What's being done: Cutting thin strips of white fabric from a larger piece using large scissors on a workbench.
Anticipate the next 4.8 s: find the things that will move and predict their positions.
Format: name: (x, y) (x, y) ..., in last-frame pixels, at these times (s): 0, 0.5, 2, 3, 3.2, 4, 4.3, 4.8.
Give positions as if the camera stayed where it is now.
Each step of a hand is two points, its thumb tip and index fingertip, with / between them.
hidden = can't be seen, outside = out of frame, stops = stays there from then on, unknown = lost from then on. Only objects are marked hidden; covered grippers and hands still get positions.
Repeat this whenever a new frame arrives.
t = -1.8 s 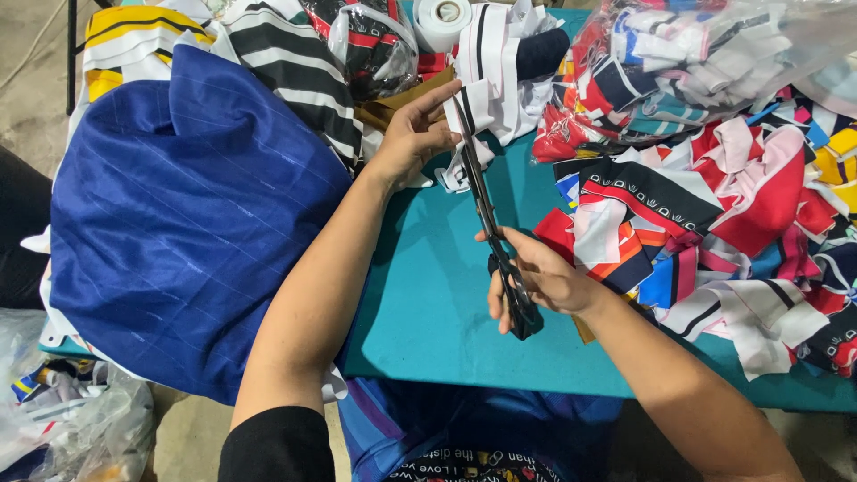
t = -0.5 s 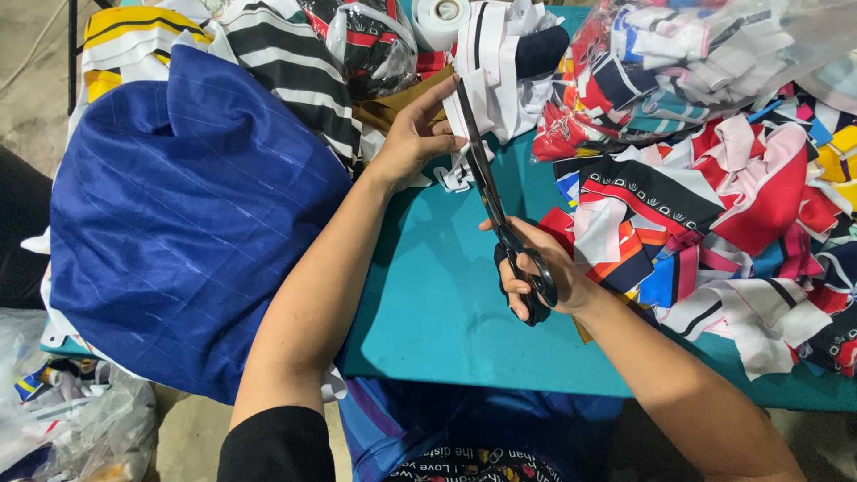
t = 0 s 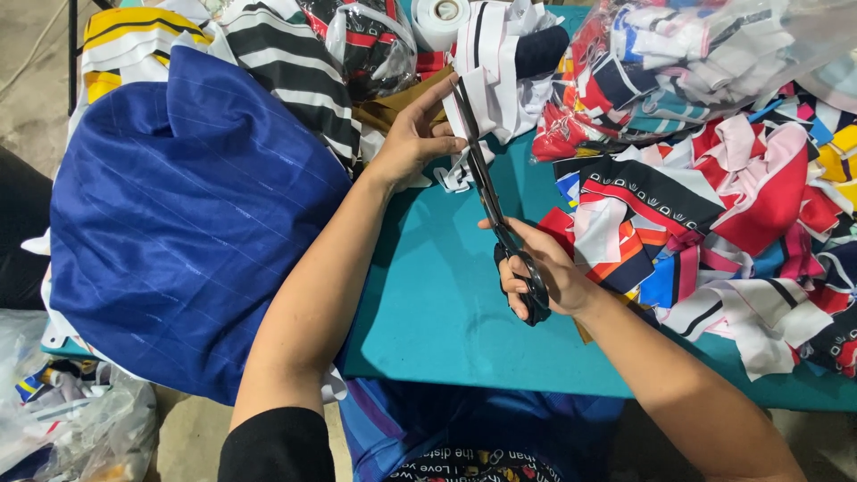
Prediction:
left hand: (462, 145)/(458, 77) (462, 147)/(457, 76) (459, 127)/(459, 79) (462, 142)/(455, 72) (463, 145)/(455, 73) (469, 151)/(457, 78) (474, 154)/(460, 80) (475, 155)/(461, 80)

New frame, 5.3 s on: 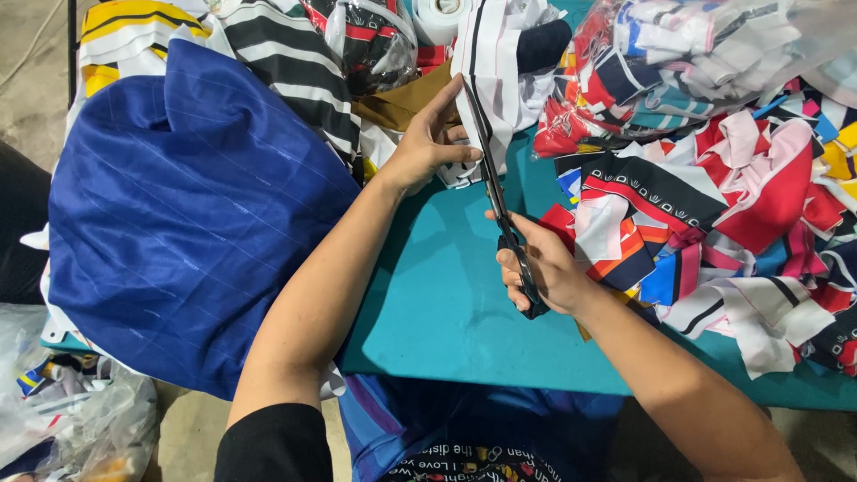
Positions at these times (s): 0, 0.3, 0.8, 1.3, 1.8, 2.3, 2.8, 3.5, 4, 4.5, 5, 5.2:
white fabric piece with black stripe: (487, 75) (488, 74) (481, 67) (477, 65) (478, 65) (486, 67) (483, 69) (477, 67) (472, 62) stops
left hand: (477, 155)/(462, 77) (477, 154)/(461, 76) (463, 115)/(456, 77) (461, 115)/(449, 74) (459, 117)/(448, 73) (467, 137)/(456, 71) (445, 91)/(455, 104) (420, 81)/(436, 73) (443, 103)/(434, 70) (433, 89)/(434, 71) (438, 102)/(439, 81) (440, 103)/(441, 80)
right hand: (500, 255)/(485, 213) (497, 254)/(485, 213) (495, 255)/(482, 214) (496, 256)/(481, 215) (503, 259)/(482, 214) (506, 250)/(484, 214) (506, 247)/(481, 218) (521, 258)/(479, 224) stops

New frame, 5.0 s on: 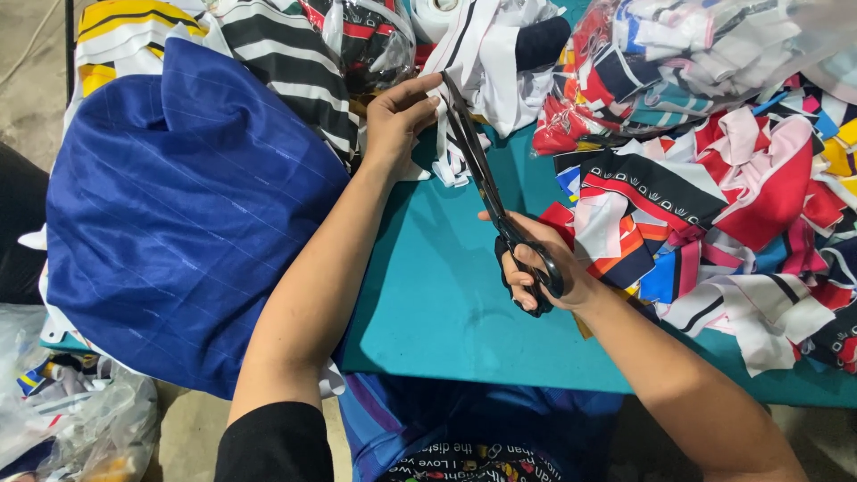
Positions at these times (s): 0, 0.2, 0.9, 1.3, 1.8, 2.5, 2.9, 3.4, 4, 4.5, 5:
white fabric piece with black stripe: (469, 59) (468, 59) (470, 60) (476, 63) (483, 67) (484, 68) (485, 68) (484, 68) (485, 69) (481, 63) (473, 58)
left hand: (437, 99)/(437, 78) (438, 101)/(439, 77) (445, 100)/(445, 76) (461, 123)/(456, 69) (472, 134)/(456, 65) (476, 139)/(457, 68) (474, 140)/(458, 67) (473, 137)/(456, 67) (474, 142)/(456, 65) (459, 105)/(454, 65) (449, 103)/(438, 64)
right hand: (519, 251)/(481, 218) (522, 251)/(480, 218) (521, 251)/(482, 219) (523, 251)/(481, 217) (518, 252)/(481, 217) (515, 250)/(482, 215) (506, 252)/(483, 212) (505, 251)/(483, 211) (510, 260)/(482, 211) (495, 256)/(480, 215) (495, 259)/(479, 216)

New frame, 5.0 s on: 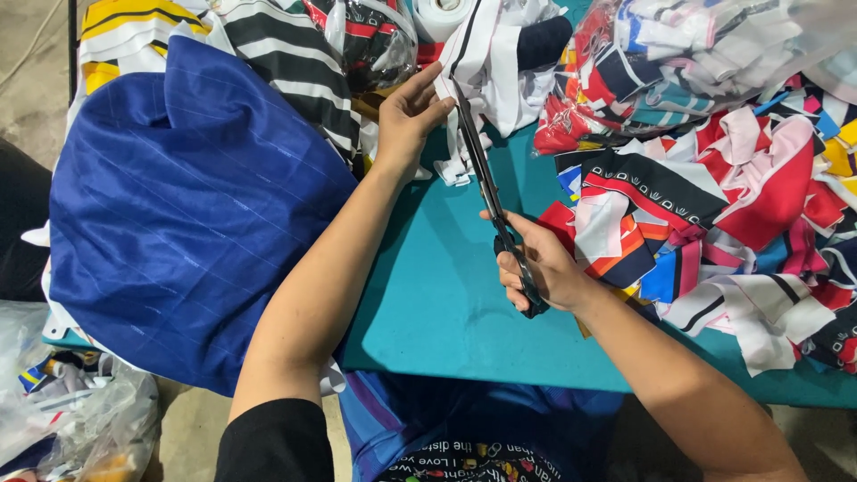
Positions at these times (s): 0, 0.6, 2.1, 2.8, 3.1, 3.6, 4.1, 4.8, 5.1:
white fabric piece with black stripe: (475, 58) (486, 61) (490, 68) (492, 70) (492, 70) (492, 73) (493, 76) stops
left hand: (451, 102)/(440, 63) (472, 125)/(454, 60) (486, 140)/(476, 86) (485, 140)/(481, 90) (485, 139)/(479, 88) (487, 144)/(479, 88) (488, 145)/(482, 91) (490, 151)/(481, 90) (491, 152)/(482, 90)
right hand: (496, 258)/(480, 216) (512, 249)/(483, 210) (512, 241)/(489, 210) (518, 242)/(488, 211) (506, 245)/(489, 209) (515, 239)/(491, 210) stops

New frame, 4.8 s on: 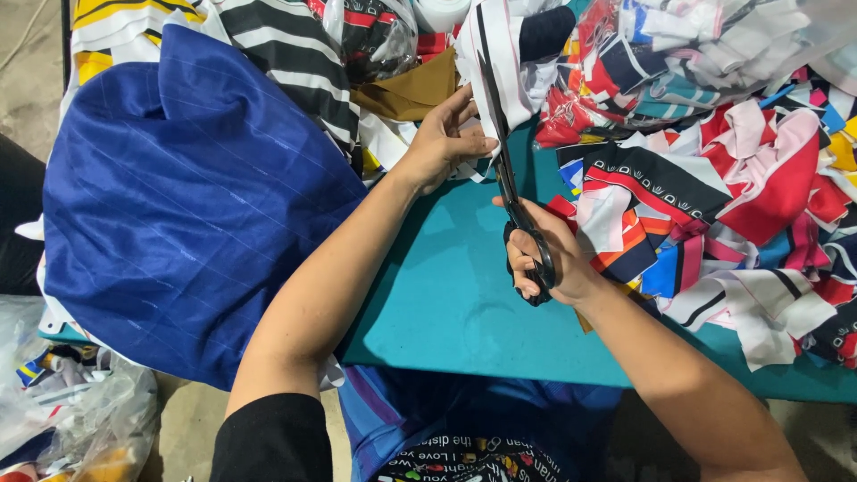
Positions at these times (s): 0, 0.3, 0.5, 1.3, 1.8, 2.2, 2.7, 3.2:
left hand: (492, 146)/(483, 83) (493, 146)/(483, 83) (494, 148)/(482, 84) (469, 99)/(461, 87) (471, 109)/(472, 90) (469, 108)/(466, 69) (462, 116)/(455, 59) (459, 115)/(452, 58)
right hand: (512, 232)/(492, 202) (512, 235)/(492, 200) (507, 235)/(492, 203) (501, 243)/(486, 208) (508, 234)/(488, 206) (514, 235)/(486, 206) (509, 241)/(486, 207) (535, 232)/(488, 208)

